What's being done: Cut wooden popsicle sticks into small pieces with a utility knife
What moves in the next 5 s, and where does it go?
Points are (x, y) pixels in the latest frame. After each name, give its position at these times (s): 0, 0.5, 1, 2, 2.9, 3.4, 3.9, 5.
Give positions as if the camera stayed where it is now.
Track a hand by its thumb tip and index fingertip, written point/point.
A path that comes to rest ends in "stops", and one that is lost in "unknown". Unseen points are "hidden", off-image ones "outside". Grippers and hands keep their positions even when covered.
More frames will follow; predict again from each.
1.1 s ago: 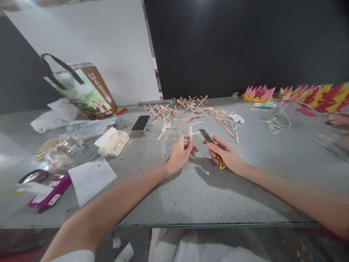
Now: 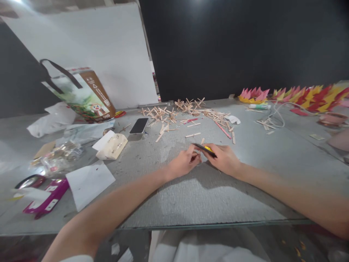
yellow and black utility knife: (206, 150) (207, 147) (206, 145) (208, 148) (208, 152) (205, 159) (205, 159) (211, 145)
wooden popsicle stick cross: (200, 146) (198, 151) (196, 151) (189, 138) stops
left hand: (200, 158)/(201, 154) (200, 158)/(203, 152) (199, 157)/(201, 151) (193, 142)/(189, 142) (194, 144)/(192, 139) stops
right hand: (205, 151)/(202, 148) (203, 149)/(203, 148) (201, 148)/(202, 150) (204, 148)/(203, 150) (202, 150)/(203, 154) (199, 155)/(196, 156) (200, 154)/(197, 158) (202, 146)/(209, 154)

